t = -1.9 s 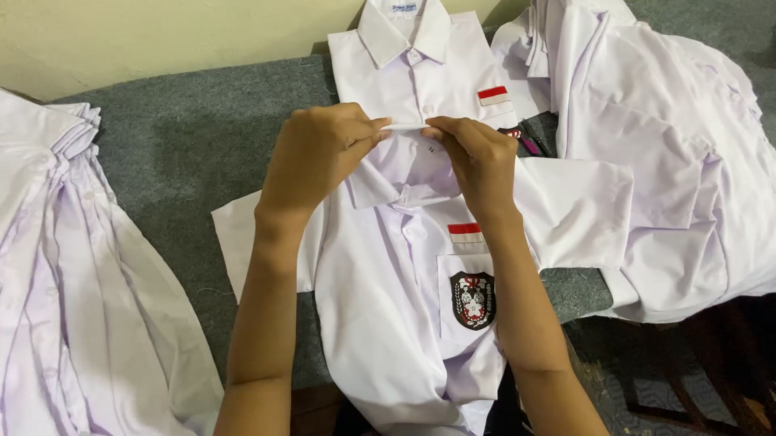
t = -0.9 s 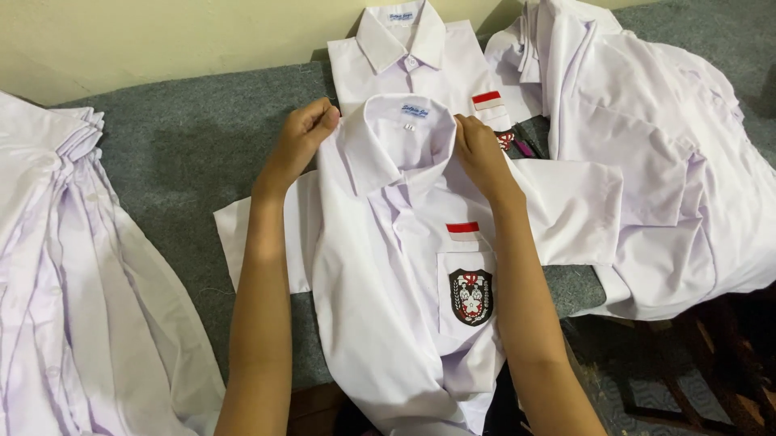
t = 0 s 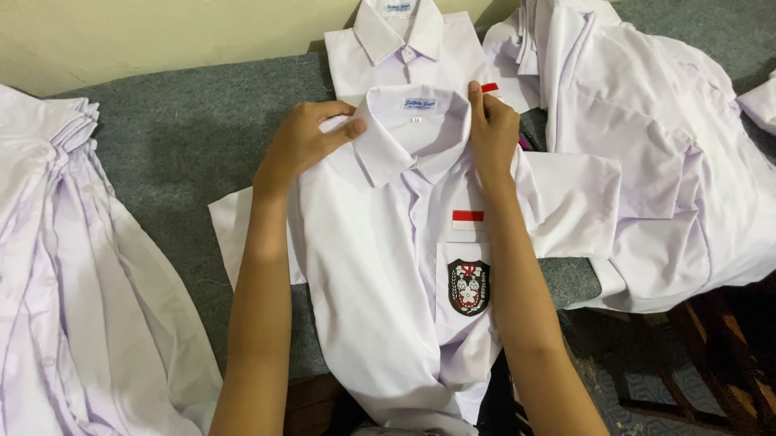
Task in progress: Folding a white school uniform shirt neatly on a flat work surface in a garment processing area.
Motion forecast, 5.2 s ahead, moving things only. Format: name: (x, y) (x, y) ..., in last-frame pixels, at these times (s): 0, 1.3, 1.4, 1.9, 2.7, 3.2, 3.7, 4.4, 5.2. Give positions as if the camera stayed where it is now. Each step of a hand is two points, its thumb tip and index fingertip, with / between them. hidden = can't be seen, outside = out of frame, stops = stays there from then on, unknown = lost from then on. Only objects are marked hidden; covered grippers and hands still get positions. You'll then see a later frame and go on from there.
white short-sleeved school uniform shirt: (410, 260) (410, 264) (409, 265) (412, 266) (409, 251) (411, 250) (411, 256) (389, 242) (394, 268)
left hand: (373, 124)/(363, 123) (367, 107)/(369, 110) (369, 105)/(368, 111) (368, 100)/(364, 119) (340, 108)/(297, 135) (382, 116)/(360, 87) (325, 121)/(319, 105) (239, 105)/(192, 123) (364, 185)/(378, 156)
right hand: (473, 86)/(475, 126) (434, 104)/(435, 89) (437, 99)/(435, 97) (447, 101)/(437, 114) (426, 70)/(432, 86) (391, 122)/(402, 87) (489, 140)/(477, 133) (500, 78)/(536, 67) (492, 308)/(487, 329)

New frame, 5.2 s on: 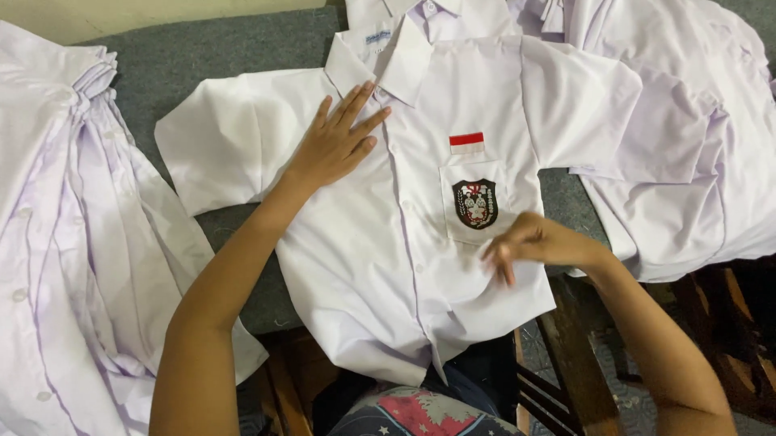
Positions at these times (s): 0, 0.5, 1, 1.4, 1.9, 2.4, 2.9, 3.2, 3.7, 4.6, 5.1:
left hand: (375, 139)/(390, 110) (309, 215)/(301, 180) (280, 218)/(268, 223) (269, 244)/(253, 230) (223, 182)/(167, 196) (158, 173)/(164, 170) (134, 168)/(128, 141) (132, 167)/(141, 145) (274, 135)/(276, 107) (377, 86)/(353, 54) (371, 92)/(358, 58)
right hand: (496, 255)/(490, 277) (476, 247)/(475, 266) (520, 188)/(532, 197) (526, 201)/(545, 192) (595, 135)/(612, 127) (625, 113)/(628, 102) (629, 99)/(636, 94) (626, 102)/(657, 92) (514, 105)/(524, 71) (391, 87)/(403, 50) (387, 94)/(391, 59)

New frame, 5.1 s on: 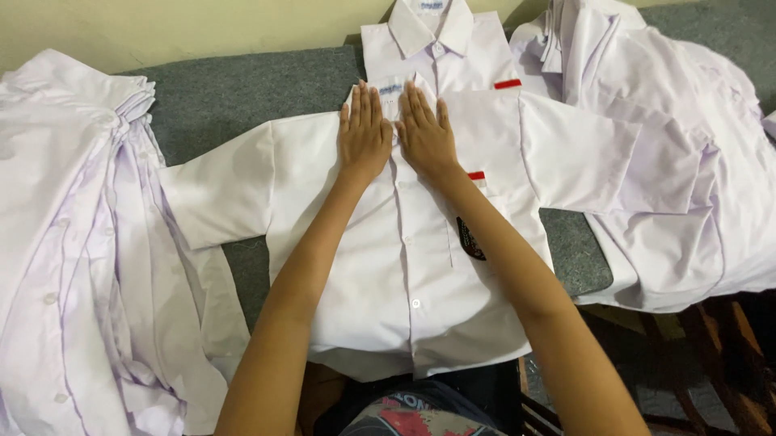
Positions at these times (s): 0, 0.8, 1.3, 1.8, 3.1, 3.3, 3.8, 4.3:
white short-sleeved school uniform shirt: (406, 235) (406, 235) (406, 235) (406, 235) (406, 235) (409, 234) (408, 234) (345, 222)
left hand: (384, 120)/(373, 89) (416, 114)/(425, 88) (416, 115)/(425, 88) (417, 112)/(426, 86) (535, 133)/(548, 109) (583, 146)/(583, 109) (500, 68)/(498, 43) (267, 110)/(272, 104)
right hand: (399, 121)/(403, 90) (412, 205)/(410, 171) (367, 267)/(352, 237) (349, 325)/(334, 272) (548, 269)/(573, 305) (539, 311)/(574, 339) (476, 334)/(488, 308) (263, 362)/(307, 336)

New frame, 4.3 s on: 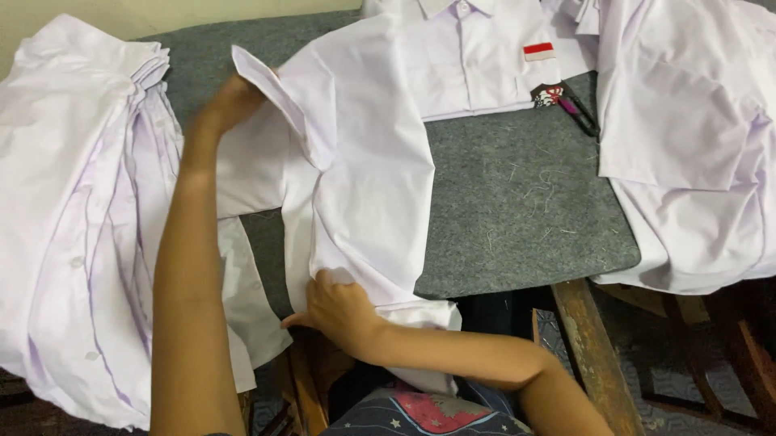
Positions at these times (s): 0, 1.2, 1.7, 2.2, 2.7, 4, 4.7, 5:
white short-sleeved school uniform shirt: (364, 194) outside (373, 20) (399, 110) (417, 185) (420, 194) (430, 207) (427, 210)
right hand: (284, 327)/(327, 304) outside (549, 15)/(539, 8) (593, 167)/(592, 163) (602, 238)/(592, 228) (644, 242)/(644, 248) (665, 273)/(684, 215) (612, 117)/(613, 100)

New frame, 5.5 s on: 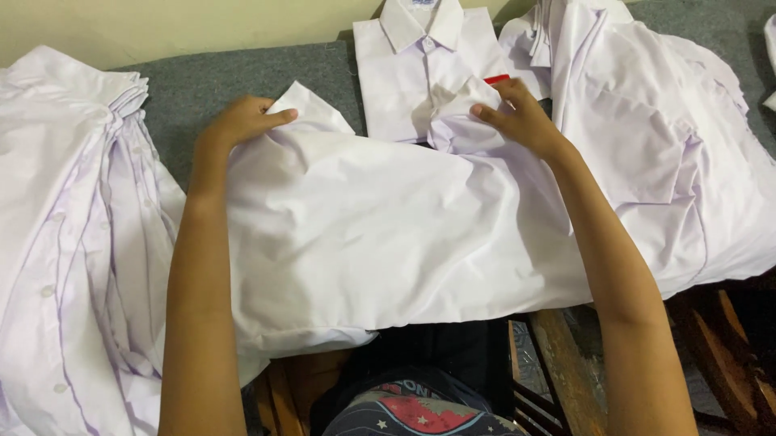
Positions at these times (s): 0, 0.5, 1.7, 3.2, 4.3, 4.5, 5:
white short-sleeved school uniform shirt: (398, 224) (389, 216) (386, 188) (383, 179) stops
left hand: (296, 110)/(258, 118) (221, 17)/(210, 38) (226, 74)/(204, 97) (457, 292)/(479, 269) (474, 284)/(485, 250) (480, 274)/(494, 248) (478, 264)/(480, 229)
right hand: (474, 107)/(498, 105) (476, 92)/(506, 108) (539, 52)/(556, 82) (561, 131)/(580, 114) (599, 238)/(614, 244) (596, 240)/(614, 235) (507, 224)/(512, 193)

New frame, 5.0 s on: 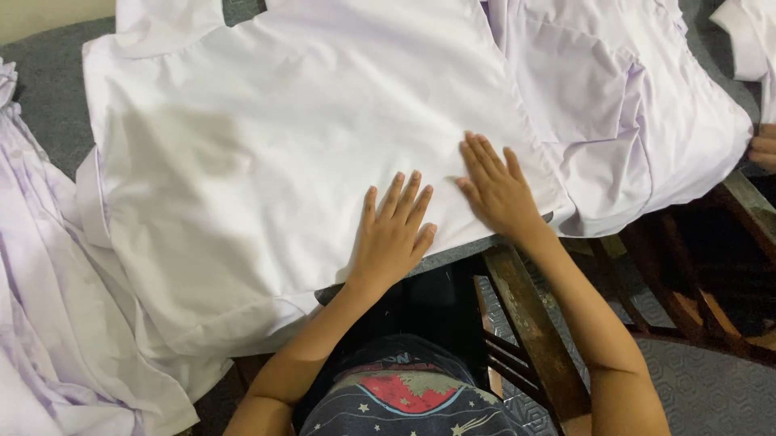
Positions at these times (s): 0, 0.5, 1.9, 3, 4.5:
left hand: (433, 226)/(431, 189) (310, 227)/(314, 190) (216, 235)/(193, 209) stops
right hand: (459, 179)/(461, 145) (461, 177)/(459, 144) (385, 241)/(380, 203) (448, 212)/(453, 204) (554, 199)/(578, 191)

